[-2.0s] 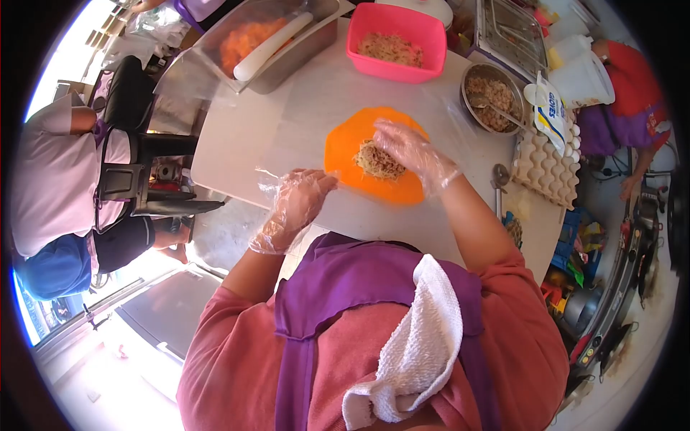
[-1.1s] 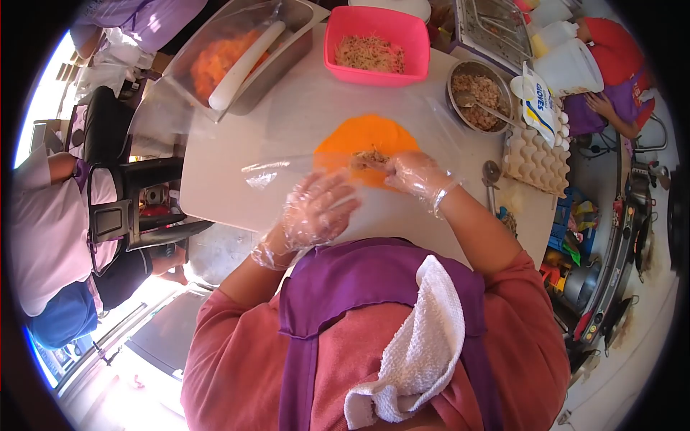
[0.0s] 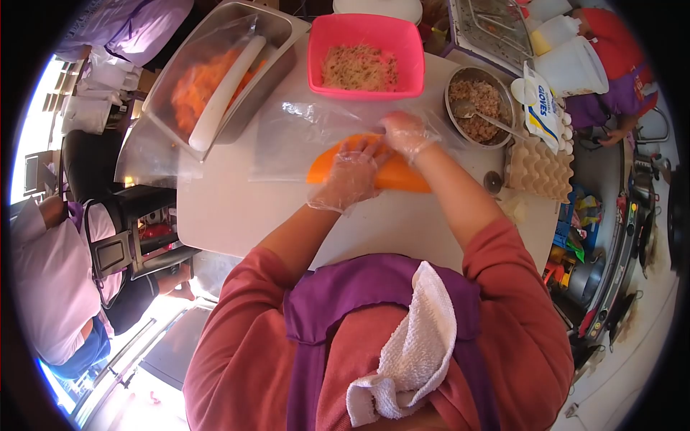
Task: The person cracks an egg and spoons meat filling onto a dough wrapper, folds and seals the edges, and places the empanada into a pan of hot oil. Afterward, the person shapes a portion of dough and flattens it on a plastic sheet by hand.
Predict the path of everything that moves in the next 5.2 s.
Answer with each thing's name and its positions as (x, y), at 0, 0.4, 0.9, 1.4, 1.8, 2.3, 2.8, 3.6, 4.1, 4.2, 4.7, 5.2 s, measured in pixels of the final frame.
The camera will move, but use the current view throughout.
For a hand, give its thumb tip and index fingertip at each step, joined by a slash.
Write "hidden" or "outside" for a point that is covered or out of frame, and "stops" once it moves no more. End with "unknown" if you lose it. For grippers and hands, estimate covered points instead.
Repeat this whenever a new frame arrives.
orange dough empanada: (369, 166) (370, 162) (370, 163) (370, 164) (373, 179) (370, 178) (374, 179) (370, 186) stops
clear plastic sheet: (345, 143) (353, 156) stops
left hand: (379, 190)/(389, 149) (369, 192)/(372, 150) (364, 192)/(369, 146) (367, 192)/(365, 145) (362, 186)/(349, 153) (383, 193)/(383, 170) (365, 180)/(368, 157) (317, 216)/(318, 190) (356, 202)/(351, 174) (368, 202)/(363, 171) (350, 195)/(347, 168) (343, 192)/(334, 170)
right hand: (389, 131)/(387, 121) (379, 164)/(380, 147) (378, 169)/(382, 146) (379, 170)/(384, 144) (391, 171)/(385, 157) (379, 177)/(381, 155) (378, 174)/(386, 149) (412, 202)/(421, 176) (392, 192)/(399, 165) (380, 194)/(389, 164) (382, 194)/(393, 163) (404, 168)/(407, 151)

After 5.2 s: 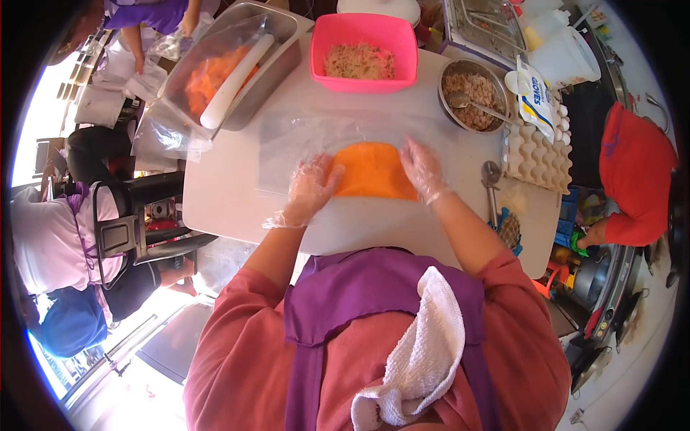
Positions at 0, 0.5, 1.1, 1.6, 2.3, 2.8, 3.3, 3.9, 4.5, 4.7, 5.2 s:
clear plastic sheet: (356, 156) (350, 156) (345, 159) (360, 191) stops
metal cutter wheel: (492, 184) (492, 184) (492, 184) (492, 184) (492, 184) (492, 184) (493, 185) (427, 211) (416, 207) (415, 200) (403, 176)
left hand: (342, 175)/(334, 155) (382, 198)/(389, 166) (374, 221)/(385, 193) (343, 231)/(347, 200) (369, 199)/(371, 154) (373, 195)/(369, 152) (334, 206)/(311, 172) unknown
right hand: (401, 154)/(404, 138) (386, 144)/(387, 139) (383, 167)/(390, 165) (378, 256)/(379, 256) (371, 184)/(375, 154) (378, 175)/(381, 150) (488, 200)/(494, 177) (422, 203)/(431, 193) (415, 208)/(426, 199) (416, 200)/(425, 194) (412, 178)/(421, 174)

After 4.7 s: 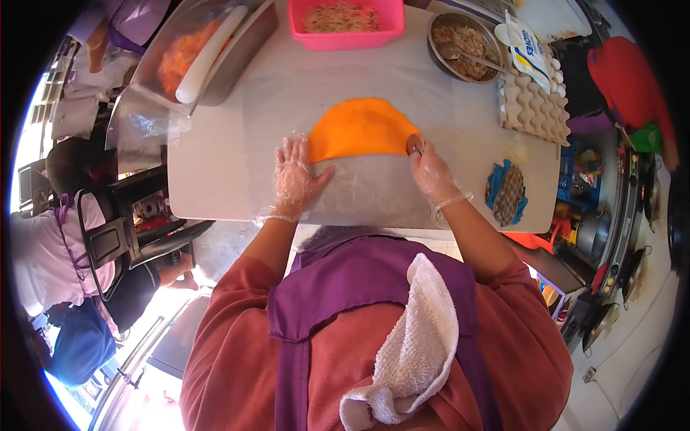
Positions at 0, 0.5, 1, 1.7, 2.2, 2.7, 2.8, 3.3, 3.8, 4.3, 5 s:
metal cutter wheel: (417, 152) (408, 128) (390, 112) (354, 110) (338, 108) (349, 129) (402, 113) (459, 141) stops
strip of orange dough: hidden hidden hidden hidden hidden hidden (351, 107) (368, 105) (361, 104) (299, 113) (186, 59)
left hand: (330, 169)/(302, 136) (329, 168)/(301, 136) (328, 168)/(301, 137) (327, 169)/(300, 136) (328, 169)/(299, 136) (323, 182)/(297, 137) (322, 181)/(301, 137) (308, 163)/(317, 150) (297, 111)/(299, 114) (288, 102)/(285, 97) (326, 161)/(323, 141)
right hand: (416, 154)/(425, 148) (409, 131)/(418, 127) (397, 114)/(399, 106) (367, 109)/(350, 99) (332, 123)/(322, 112) (345, 140)/(337, 131) (397, 118)/(398, 105) (426, 157)/(425, 142) (418, 112)/(414, 114) (338, 144)/(331, 132) (392, 157)/(394, 139)

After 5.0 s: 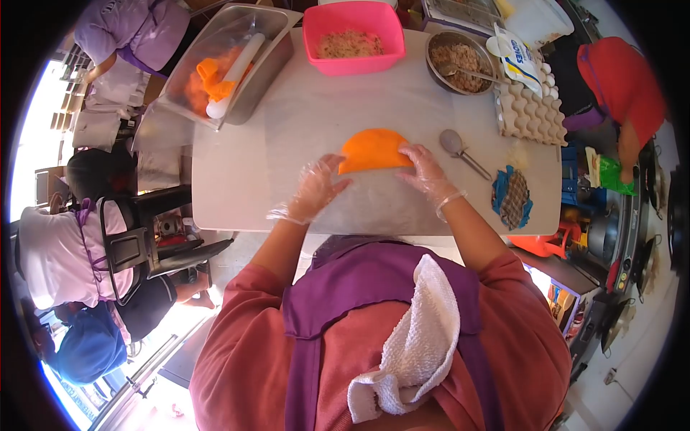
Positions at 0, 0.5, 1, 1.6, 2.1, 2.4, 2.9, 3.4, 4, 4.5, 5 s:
left hand: (342, 172)/(339, 155) (342, 172)/(344, 165) (345, 165)/(342, 164) (333, 149)/(324, 144) (343, 151)/(326, 140) (343, 150)/(327, 140) (343, 140)/(326, 133) (351, 134)/(334, 125) (368, 131)/(352, 118) (379, 131)/(359, 112) (360, 120)/(347, 110)
right hand: (402, 168)/(402, 152) (415, 167)/(413, 161) (412, 158)/(414, 154) (415, 147)/(420, 145) (412, 148)/(422, 131) (409, 149)/(419, 130) (408, 138)/(417, 118) (402, 139)/(406, 115) (391, 134)/(393, 108) (376, 130)/(383, 100) (395, 125)/(404, 103)

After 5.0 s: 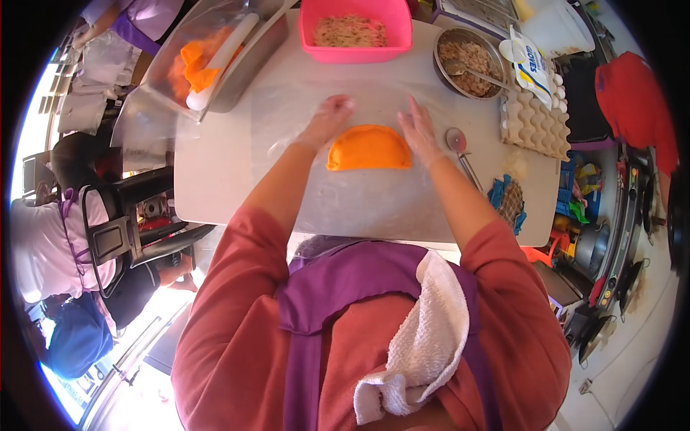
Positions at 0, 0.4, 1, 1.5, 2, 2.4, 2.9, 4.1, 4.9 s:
orange dough empanada: (369, 149) (369, 149) (369, 149) (373, 148) (402, 164) (446, 187) (457, 183) (480, 214) (482, 260)
clear plastic sheet: (358, 166) (356, 163) (354, 163) (355, 164) (355, 172) (365, 179) (369, 168) (347, 152) (371, 140)
left hand: (355, 115)/(342, 103) (273, 223)/(244, 224) (258, 188)/(295, 176) (333, 134)/(367, 125) (366, 132)/(411, 128) (352, 142)/(418, 138) (230, 140)/(238, 131) (304, 122)/(309, 83) (343, 44)/(328, 38)
right hand: (393, 123)/(404, 99) (441, 143)/(446, 127) (340, 219)/(314, 185) (345, 236)/(312, 215) (415, 140)/(397, 136) (455, 177)/(428, 155) (479, 172)/(456, 155) (501, 205)/(485, 187) (458, 251)/(481, 230)

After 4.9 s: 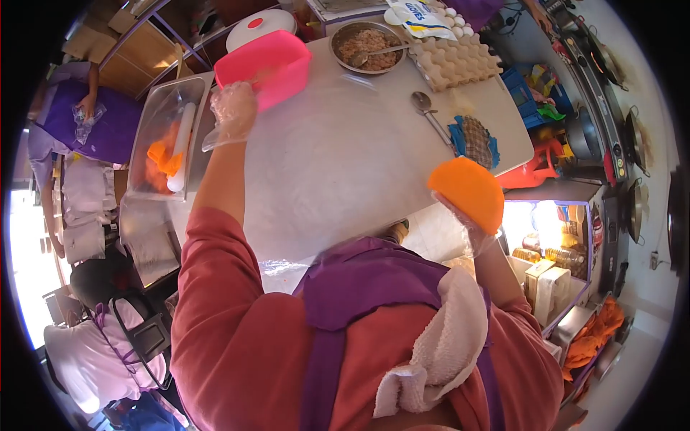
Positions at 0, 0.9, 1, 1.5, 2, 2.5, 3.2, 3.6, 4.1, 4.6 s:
orange dough empanada: (468, 193) (581, 215) (586, 215) (607, 219) (625, 209) (635, 219) (648, 239) (652, 223) (647, 208) (645, 205)
pink plastic tub of filling: (264, 71) (249, 82) (249, 82) (249, 82) hidden hidden hidden hidden hidden hidden
left hand: (260, 91)/(248, 93) (568, 175)/(572, 187) (573, 179)/(580, 194) (611, 198)/(606, 213) (621, 198)/(619, 204) (625, 210)/(622, 214) (621, 203)/(620, 201) (617, 199)/(618, 198) stops
right hand: (441, 197)/(450, 169) (583, 203)/(579, 183) (589, 212)/(589, 197) (605, 226)/(601, 206) (624, 224)/(620, 212) (631, 224)/(630, 216) (651, 246)/(651, 244) (652, 224)/(654, 225) (641, 210)/(641, 208) (640, 206)/(642, 202)

